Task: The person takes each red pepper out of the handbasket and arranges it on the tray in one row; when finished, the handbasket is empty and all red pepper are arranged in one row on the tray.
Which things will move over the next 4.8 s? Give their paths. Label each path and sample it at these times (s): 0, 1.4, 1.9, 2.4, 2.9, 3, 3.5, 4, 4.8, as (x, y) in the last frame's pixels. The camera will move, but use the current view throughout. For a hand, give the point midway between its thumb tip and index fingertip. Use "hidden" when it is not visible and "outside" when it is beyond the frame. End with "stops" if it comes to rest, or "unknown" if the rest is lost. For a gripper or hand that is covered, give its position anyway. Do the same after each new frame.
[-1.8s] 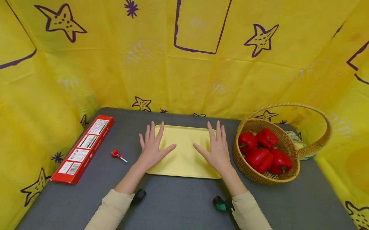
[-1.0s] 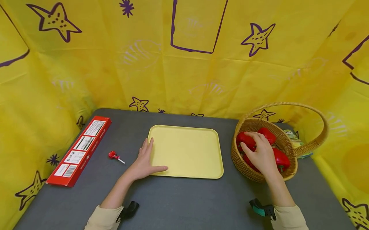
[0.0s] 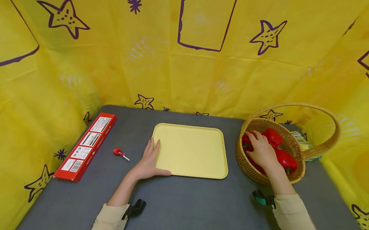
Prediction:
red bell pepper: (248, 142) (249, 141) (253, 138) (259, 138) (259, 140) (256, 140) (234, 141) (218, 143) (202, 142)
right hand: (245, 143) (247, 141) (252, 136) (259, 136) (257, 137) (254, 137) (234, 139) (217, 141) (201, 141)

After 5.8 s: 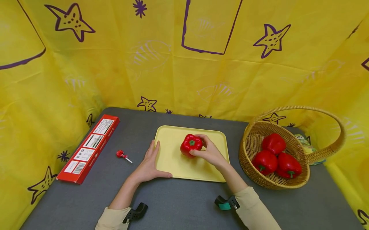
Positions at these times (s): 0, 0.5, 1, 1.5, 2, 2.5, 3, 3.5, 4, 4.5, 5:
red bell pepper: (191, 145) (185, 145) (177, 142) (171, 143) (170, 143) (169, 142) (166, 140) stops
right hand: (190, 144) (184, 143) (176, 140) (171, 141) (168, 141) (167, 143) (165, 140) (164, 139) (170, 137) (180, 136) (194, 137)

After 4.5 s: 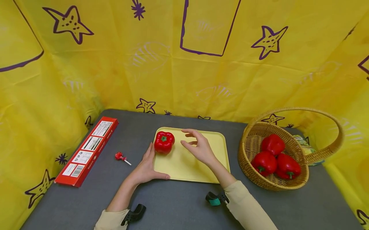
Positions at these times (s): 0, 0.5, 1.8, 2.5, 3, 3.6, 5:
right hand: (179, 138) (193, 138) (233, 142) (258, 141) (269, 135) (275, 131) (271, 137)

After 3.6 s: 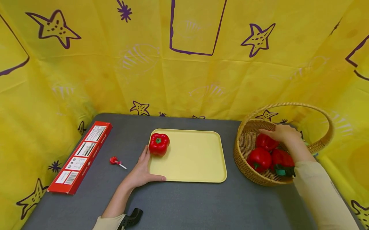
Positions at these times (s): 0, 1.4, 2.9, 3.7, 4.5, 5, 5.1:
red bell pepper: (266, 141) (265, 139) (265, 136) (261, 140) (254, 141) (241, 141) (238, 141)
right hand: (268, 128) (265, 134) (265, 134) (263, 140) (255, 141) (241, 141) (239, 141)

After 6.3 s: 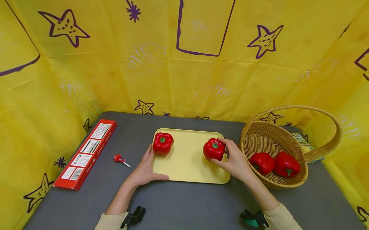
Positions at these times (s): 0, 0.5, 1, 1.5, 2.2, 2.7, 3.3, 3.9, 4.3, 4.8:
red bell pepper: (214, 149) (206, 150) (199, 150) (192, 150) (185, 147) (182, 146) stops
right hand: (213, 151) (205, 152) (197, 152) (191, 151) (183, 149) (180, 147) (180, 148) (189, 148) (203, 147) (228, 150)

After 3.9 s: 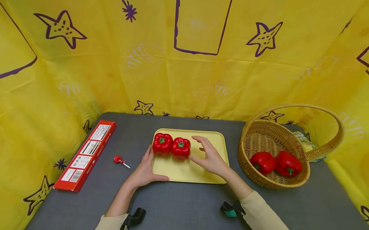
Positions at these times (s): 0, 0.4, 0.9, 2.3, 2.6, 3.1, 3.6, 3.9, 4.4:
right hand: (188, 149) (203, 148) (228, 150) (256, 157) (257, 159) (257, 164) (257, 165) (257, 165) (259, 159)

